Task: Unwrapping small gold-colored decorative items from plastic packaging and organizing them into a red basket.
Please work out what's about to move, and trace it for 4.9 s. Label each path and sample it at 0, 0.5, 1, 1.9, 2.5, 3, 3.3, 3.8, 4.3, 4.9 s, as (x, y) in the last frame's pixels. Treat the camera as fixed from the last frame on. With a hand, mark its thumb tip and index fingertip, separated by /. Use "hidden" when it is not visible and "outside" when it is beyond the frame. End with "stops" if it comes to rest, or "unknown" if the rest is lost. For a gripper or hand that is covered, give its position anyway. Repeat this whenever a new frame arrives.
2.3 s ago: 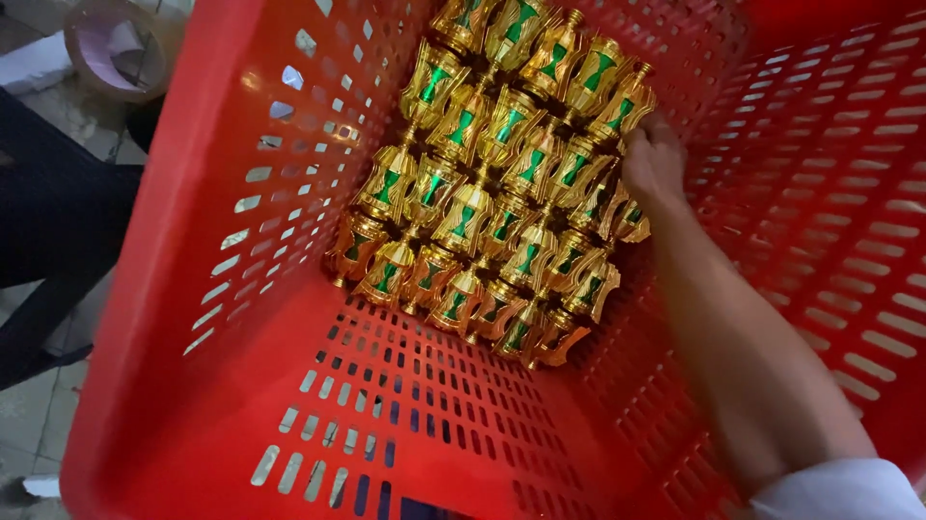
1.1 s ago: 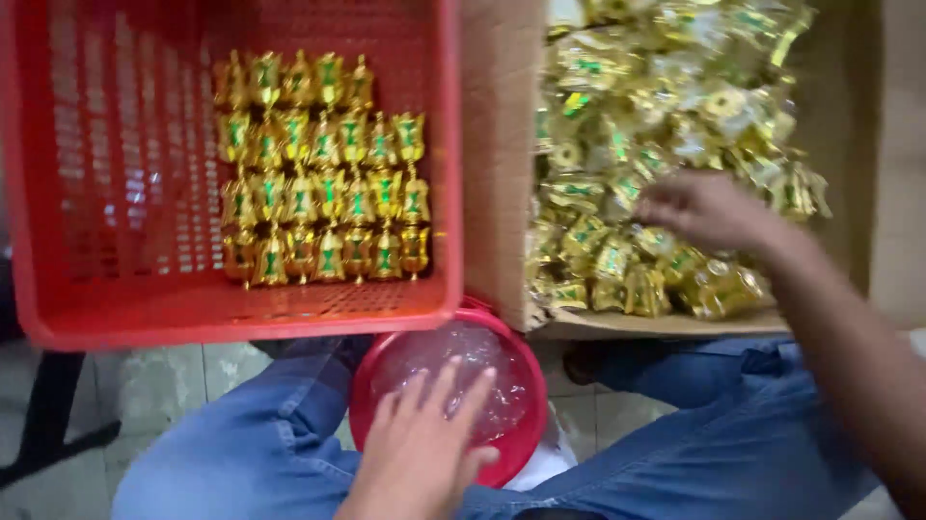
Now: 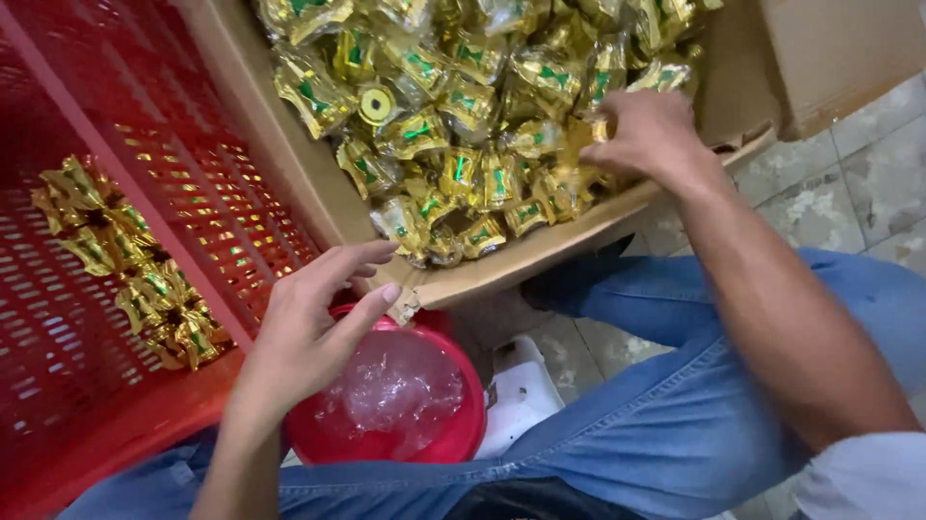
gold ornament with green emblem: (593, 144) (343, 257) (277, 346) (286, 330) (274, 298) (343, 299) (340, 289) (335, 294) (328, 314) (326, 328)
clear plastic wrapper: (593, 144) (351, 256) (291, 340) (341, 290) (337, 255) (393, 271) (387, 266) (387, 271) (384, 297) (387, 316)
left hand: (389, 293)/(392, 245) (367, 285)/(310, 203) (230, 314)/(268, 268) (262, 317)/(298, 264) (258, 287)/(282, 243) (285, 362)/(329, 239) (314, 326)/(316, 218) (315, 327)/(328, 237) (309, 332)/(333, 254) (322, 352)/(334, 272)
right hand: (584, 162)/(595, 123) (357, 276)/(331, 184) (333, 361)/(342, 341) (418, 301)/(419, 268) (430, 288)/(345, 229) (448, 258)/(406, 229) (425, 243)/(400, 224) (406, 240)/(402, 242) (368, 342)/(338, 297) (377, 342)/(351, 319)

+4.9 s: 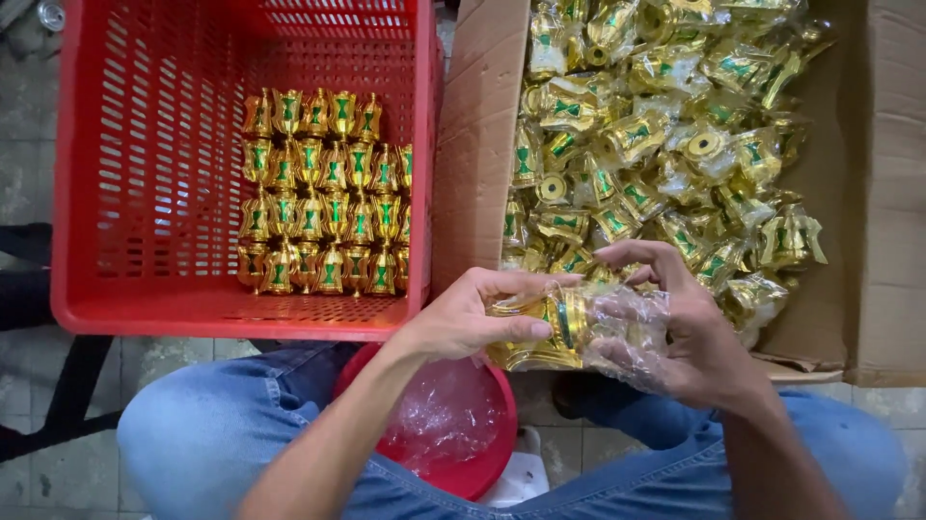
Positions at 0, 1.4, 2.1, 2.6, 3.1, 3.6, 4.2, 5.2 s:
gold ornament with green emblem: (541, 325) (544, 335) (541, 335) (542, 340) (550, 339) (539, 322) (543, 320) (509, 255)
clear plastic wrapper: (605, 329) (610, 338) (609, 338) (603, 342) (617, 341) (606, 323) (607, 328) (567, 270)
left hand: (554, 338)/(573, 282) (552, 337)/(574, 297) (554, 340)/(573, 285) (568, 353)/(560, 299) (564, 385)/(572, 288) (548, 303)/(555, 277) (520, 279)/(537, 247) (465, 213)/(479, 206)
right hand: (591, 348)/(585, 320) (597, 366)/(590, 347) (591, 365)/(582, 328) (580, 363)/(568, 333) (599, 373)/(601, 317) (597, 350)/(597, 311) (590, 345)/(591, 329) (604, 289)/(576, 256)

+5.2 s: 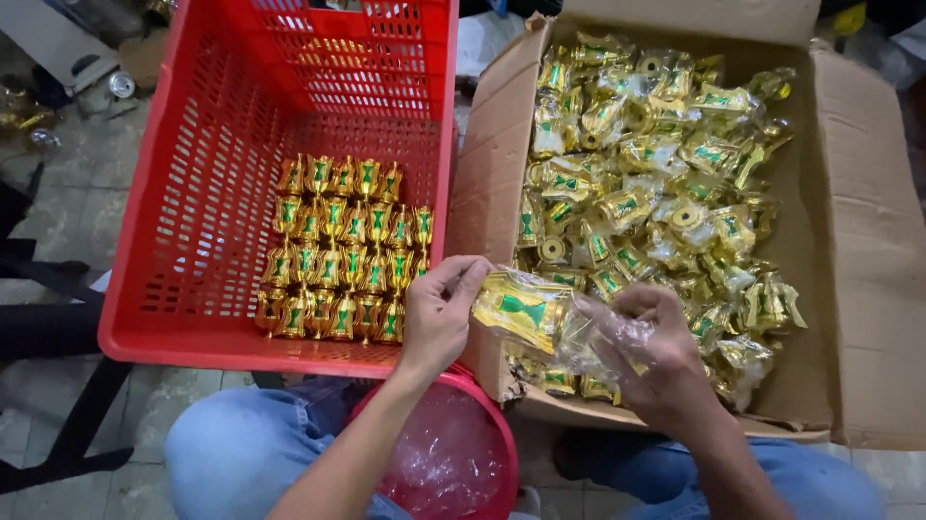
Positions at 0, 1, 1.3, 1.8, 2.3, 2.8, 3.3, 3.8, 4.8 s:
gold ornament with green emblem: (521, 311) (531, 331) (540, 339) (534, 342) (539, 347) (570, 304) (547, 289) (546, 299) (544, 298)
clear plastic wrapper: (572, 326) (581, 343) (591, 345) (581, 353) (582, 352) (586, 302) (569, 296) (568, 304) (572, 307)
left hand: (485, 273)/(497, 267) (497, 272)/(515, 273) (540, 315)/(539, 295) (524, 298)/(524, 303) (528, 303)/(528, 313) (519, 279)/(501, 263) (487, 270)/(496, 278) (492, 261)/(482, 252) (493, 278)/(491, 275)
right hand: (604, 345)/(579, 315) (578, 342)/(572, 326) (580, 330)/(571, 325) (578, 390)/(569, 365) (566, 387)/(560, 319) (590, 334)/(599, 306) (584, 322)/(578, 331) (558, 350)/(571, 332) (549, 339)/(577, 323)

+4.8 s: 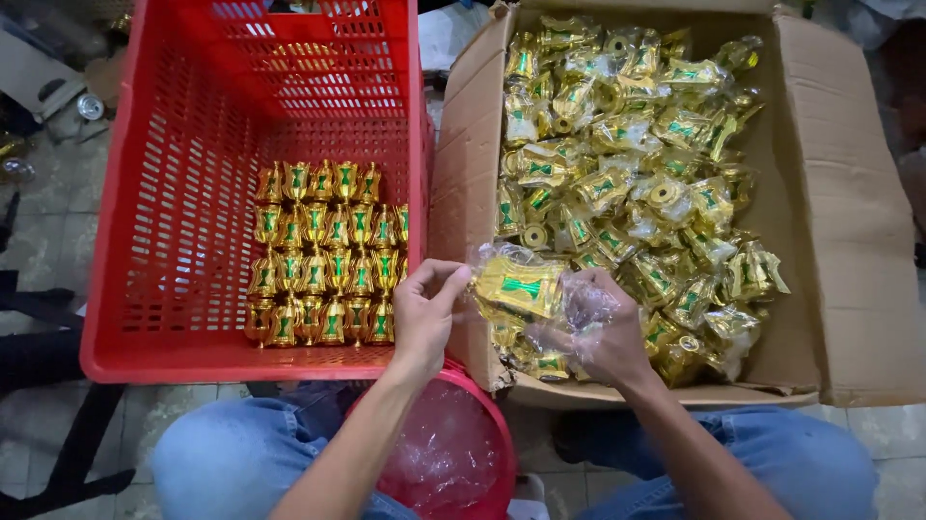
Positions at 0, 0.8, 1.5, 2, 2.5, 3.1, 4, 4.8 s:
gold ornament with green emblem: (521, 287) (508, 307) (551, 292) (522, 267) (524, 272) (522, 282) (536, 300) (673, 229)
clear plastic wrapper: (550, 293) (525, 307) (514, 287) (522, 267) (530, 276) (531, 280) (536, 299) (458, 373)
left hand: (469, 272)/(467, 269) (433, 247)/(447, 255) (421, 234)/(449, 213) (502, 289)/(491, 239) (493, 283)/(489, 255) (488, 278)/(486, 264) (496, 292)/(499, 279) (377, 360)/(415, 349)
right hand: (528, 328)/(556, 309) (533, 339)/(544, 286) (582, 324)/(575, 305) (652, 267)/(575, 290) (618, 292)/(592, 277) (606, 330)/(580, 303) (573, 330)/(573, 319) (720, 248)/(732, 245)

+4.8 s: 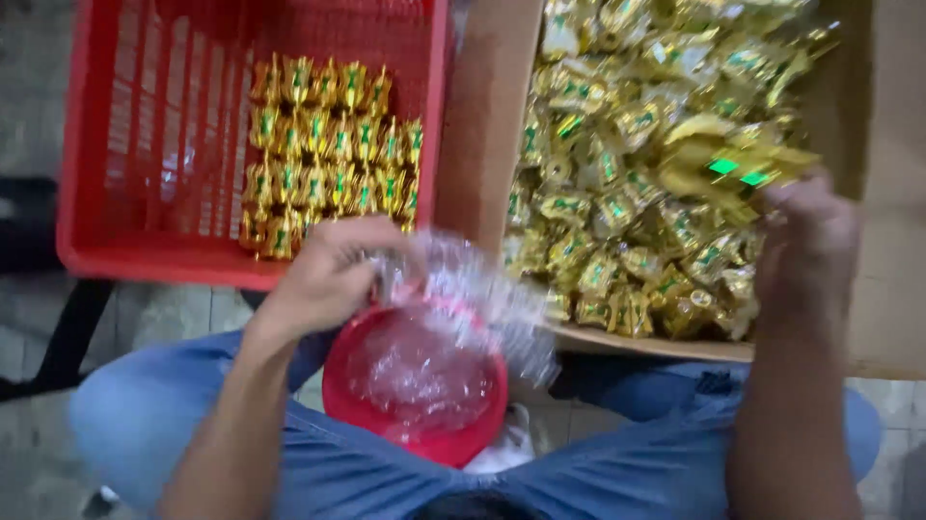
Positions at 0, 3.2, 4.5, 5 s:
gold ornament with green emblem: (731, 170) (347, 55) (376, 83) (372, 74)
right hand: (781, 197)/(796, 196) (423, 66)/(437, 60) (429, 92)/(447, 104) (434, 43)/(439, 55)

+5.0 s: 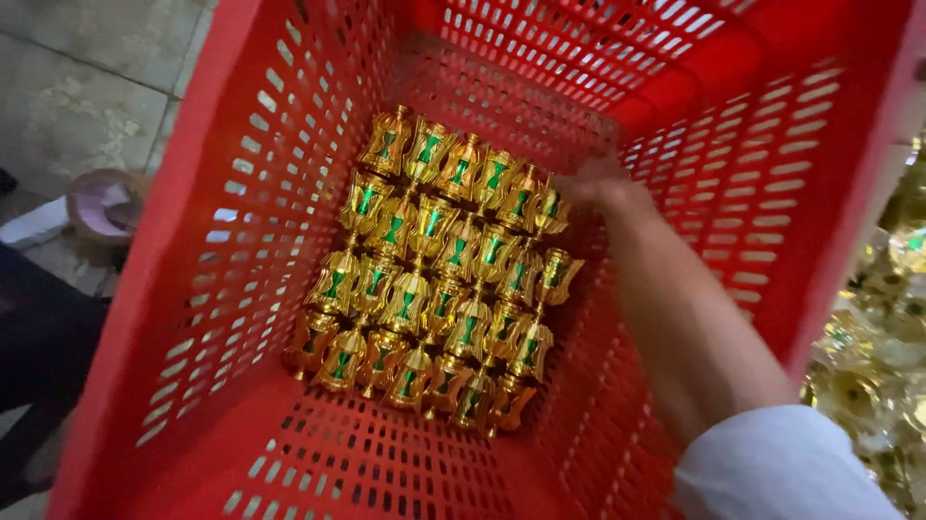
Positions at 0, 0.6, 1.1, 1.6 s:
right hand: (589, 143)/(572, 144) outside (775, 506)/(773, 462) (738, 455)/(743, 430)

